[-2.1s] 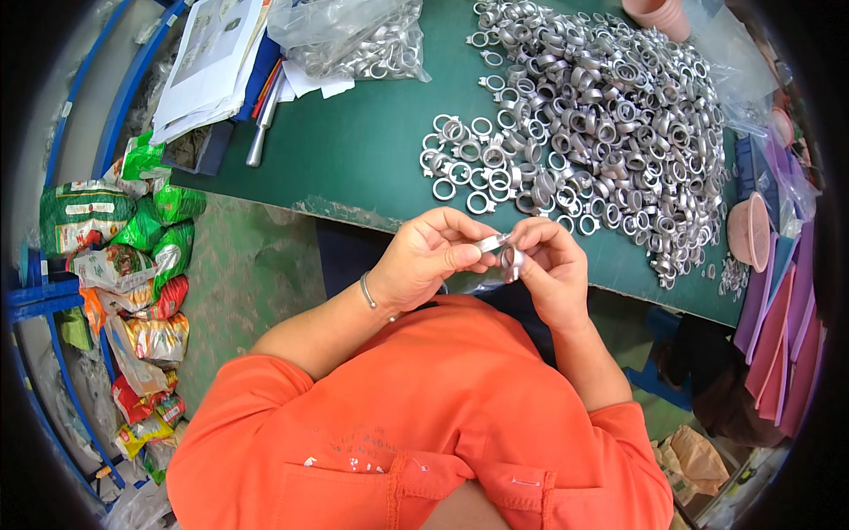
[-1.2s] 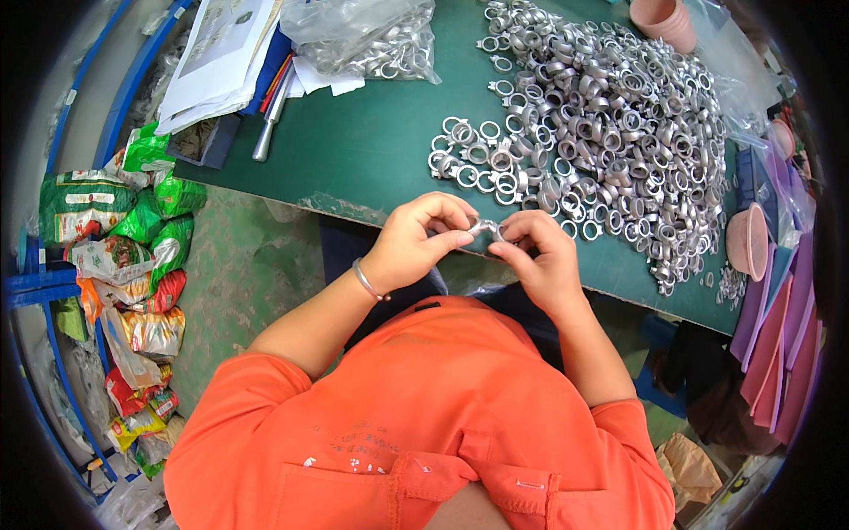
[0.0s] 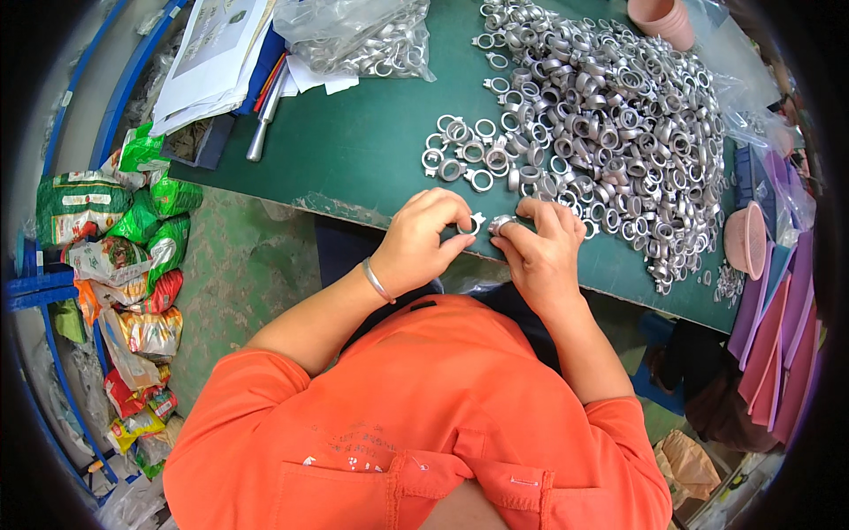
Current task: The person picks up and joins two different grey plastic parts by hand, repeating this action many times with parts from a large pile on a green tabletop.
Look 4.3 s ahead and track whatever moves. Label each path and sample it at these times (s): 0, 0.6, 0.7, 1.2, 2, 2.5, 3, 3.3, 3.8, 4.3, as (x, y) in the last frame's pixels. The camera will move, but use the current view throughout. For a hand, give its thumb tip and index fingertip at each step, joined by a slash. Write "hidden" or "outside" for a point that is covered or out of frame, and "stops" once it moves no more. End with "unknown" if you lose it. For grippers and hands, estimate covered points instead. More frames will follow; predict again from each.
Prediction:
grey plastic ring: (468, 224) (478, 211) (477, 214) (464, 270) hidden hidden hidden hidden hidden hidden
grey plastic ring: hidden hidden hidden (503, 228) (481, 240) (465, 255) (464, 252) (464, 276) hidden hidden
grey plastic ring: hidden hidden hidden hidden hidden (545, 203) (524, 233) (515, 257) hidden hidden
grey plastic ring: hidden hidden hidden hidden hidden (455, 166) (455, 166) (455, 166) (455, 166) (466, 209)
grey plastic ring: hidden hidden hidden hidden hidden hidden (519, 210) (519, 210) (517, 211) (520, 237)
left hand: (468, 236)/(462, 225) (460, 207)/(469, 193) (461, 211)/(469, 198) (447, 256)/(453, 250) (469, 236)/(480, 228) (456, 253)/(463, 243) (446, 253)/(461, 236) (455, 290)/(464, 267) (453, 192)/(448, 168) (466, 219)/(471, 201)
right hand: (500, 241)/(506, 232) (511, 225)/(505, 211) (512, 227)/(503, 212) (500, 268)/(496, 248) (523, 249)/(518, 235) (540, 218)/(550, 204) (531, 226)/(526, 219) (510, 256)/(501, 243) (514, 230)/(522, 210) (508, 251)/(523, 241)

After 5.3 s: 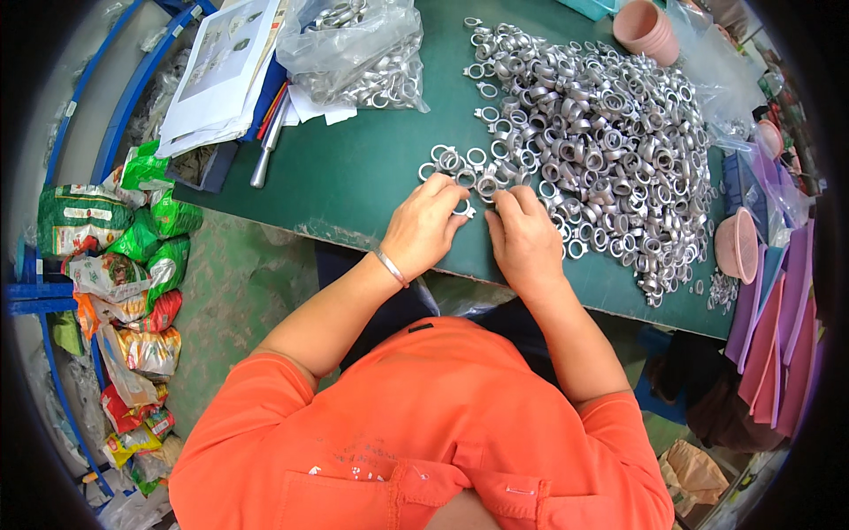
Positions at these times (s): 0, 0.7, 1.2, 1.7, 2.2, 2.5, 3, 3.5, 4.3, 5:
grey plastic ring: (462, 207) (445, 297) hidden hidden hidden hidden hidden hidden hidden hidden
grey plastic ring: (490, 191) (463, 302) hidden hidden hidden hidden hidden hidden hidden hidden
grey plastic ring: hidden (480, 197) (485, 207) (482, 257) hidden hidden hidden hidden hidden hidden
grey plastic ring: hidden (530, 234) (522, 240) (520, 261) hidden hidden hidden hidden hidden hidden
grey plastic ring: hidden hidden hidden (482, 196) (482, 196) (485, 210) (485, 211) (455, 237) (441, 288) hidden
grey plastic ring: hidden hidden hidden (521, 213) (521, 213) (511, 213) (517, 243) hidden hidden hidden
grey plastic ring: hidden hidden hidden hidden hidden hidden (525, 223) (525, 223) (502, 275) hidden
left hand: (460, 211)/(467, 190) (450, 299)/(450, 286) (487, 219)/(481, 199) (481, 251)/(490, 243) (460, 238)/(467, 222) (483, 222)/(476, 214) (488, 222)/(484, 199) (458, 233)/(463, 225) (437, 288)/(439, 282) (478, 253)/(474, 215)
right hand: (497, 215)/(499, 199) (479, 303)/(476, 287) (511, 254)/(521, 248) (521, 261)/(514, 239) (512, 246)/(510, 225) (501, 228)/(511, 222) (521, 257)/(522, 243) (513, 259)/(516, 245) (508, 291)/(528, 260) (518, 265)/(531, 248)

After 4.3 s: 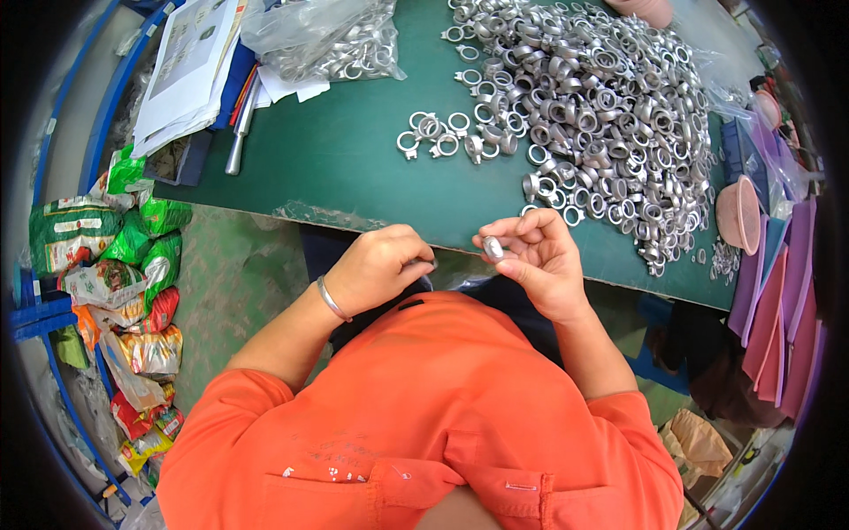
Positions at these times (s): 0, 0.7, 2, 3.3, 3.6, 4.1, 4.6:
grey plastic ring: hidden hidden hidden (466, 236) (436, 266) hidden hidden
grey plastic ring: hidden hidden hidden (450, 153) (450, 153) (446, 172) (463, 209)
grey plastic ring: hidden hidden hidden (489, 151) (489, 151) (494, 185) (513, 214)
left hand: (425, 264)/(427, 258) (467, 225)/(461, 184) (477, 167)/(487, 146) (444, 231)/(462, 238) (427, 256)/(430, 249) (442, 188)/(453, 164) (445, 208)/(463, 198)
right hand: (500, 264)/(520, 230) (511, 236)/(524, 217) (516, 196)/(520, 188) (510, 236)/(494, 224) (500, 228)/(489, 208) (501, 201)/(498, 172) (511, 215)/(493, 199)

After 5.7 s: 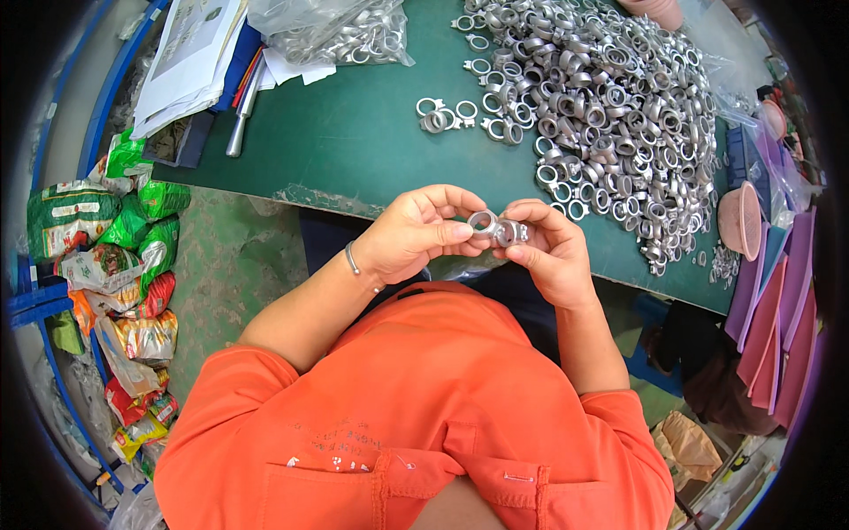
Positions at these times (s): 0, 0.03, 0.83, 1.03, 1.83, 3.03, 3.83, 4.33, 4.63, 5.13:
grey plastic ring: hidden hidden (463, 142) (488, 188) (440, 255) hidden hidden hidden hidden hidden
grey plastic ring: hidden hidden (533, 193) (517, 205) (465, 263) hidden hidden hidden hidden hidden
grey plastic ring: hidden hidden hidden hidden (490, 189) (445, 266) hidden hidden hidden hidden
grey plastic ring: hidden hidden hidden hidden (555, 213) (470, 276) hidden hidden hidden hidden
grey plastic ring: hidden hidden hidden (487, 168) (487, 168) (487, 168) (496, 206) hidden hidden hidden
grey plastic ring: hidden hidden hidden hidden hidden (562, 193) (544, 208) hidden hidden hidden
grey plastic ring: hidden hidden hidden hidden hidden hidden hidden hidden (548, 153) (544, 200)
left hand: (466, 224)/(482, 207) (466, 225)/(482, 208) (458, 159)/(458, 128) (478, 202)/(484, 171) (436, 263)/(443, 251) (447, 270)/(455, 258) (482, 193)/(497, 192) (457, 223)/(462, 210) (522, 145)/(516, 123) (501, 184)/(507, 175)
right hand: (509, 251)/(508, 214) (509, 252)/(508, 215) (523, 204)/(536, 197) (507, 215)/(520, 197) (489, 250)/(490, 243) (487, 274)/(476, 258) (539, 204)/(540, 188) (521, 216)/(511, 196) (549, 172)/(555, 156) (542, 197)/(536, 185)

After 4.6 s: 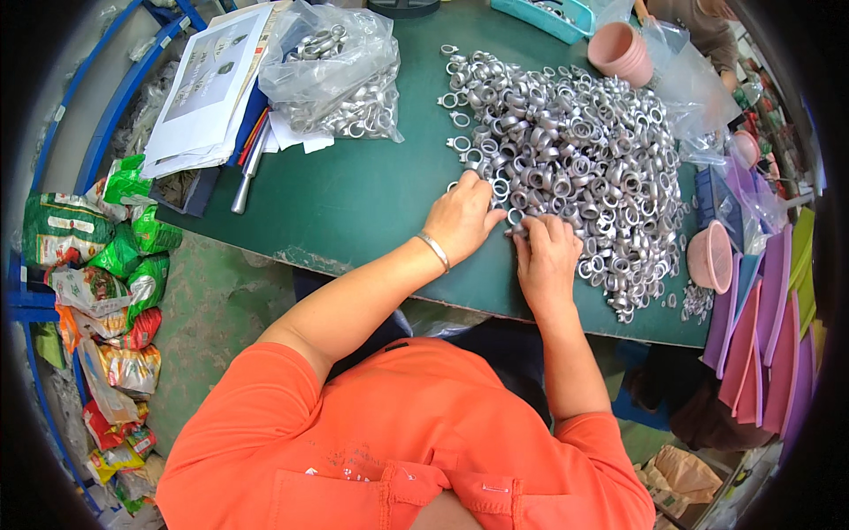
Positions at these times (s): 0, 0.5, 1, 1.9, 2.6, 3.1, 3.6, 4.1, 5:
grey plastic ring: (517, 221) (512, 265) hidden hidden hidden hidden hidden hidden hidden
grey plastic ring: hidden (486, 216) (486, 216) (469, 248) (466, 264) (419, 291) hidden hidden hidden
grey plastic ring: hidden hidden hidden (503, 261) (509, 277) hidden hidden hidden hidden
grey plastic ring: (455, 192) (455, 192) (455, 192) (455, 192) (455, 192) (455, 192) (460, 215) (468, 266) (439, 307)
grey plastic ring: hidden hidden hidden hidden hidden hidden (523, 245) (490, 274) hidden
left hand: (494, 214)/(489, 195) (475, 252)/(480, 244) (427, 287)/(440, 285) (470, 266)/(467, 229) (451, 267)/(467, 249) (421, 295)/(422, 283) (455, 223)/(459, 207) (454, 259)/(463, 253) (438, 303)/(439, 297)
right hand: (519, 238)/(524, 223) (510, 263)/(505, 252) (494, 281)/(483, 267) (493, 273)/(507, 249) (505, 278)/(499, 258) (495, 292)/(491, 276) (529, 253)/(528, 242) (489, 273)/(483, 260) (500, 297)/(518, 289)

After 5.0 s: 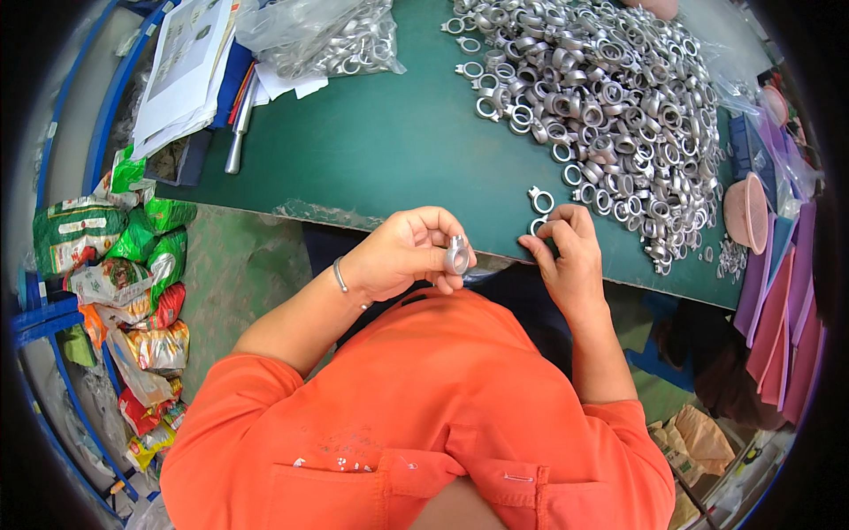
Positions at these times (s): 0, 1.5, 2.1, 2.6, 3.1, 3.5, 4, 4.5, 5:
grey plastic ring: (458, 256) (435, 274) hidden hidden hidden hidden hidden hidden hidden
grey plastic ring: (543, 201) (532, 191) (477, 269) hidden hidden hidden hidden hidden hidden
left hand: (457, 250)/(459, 243) (437, 280)/(436, 266) (464, 277)/(453, 261) (440, 270)/(446, 245) (445, 285)/(436, 281) unknown
right hand: (529, 241)/(549, 232) (523, 211)/(537, 200) (483, 276)/(491, 259) (514, 246)/(516, 239) (520, 261)/(524, 247) (474, 254)/(478, 242) (468, 265)/(470, 252) (474, 274)/(474, 263) (534, 305)/(530, 294)

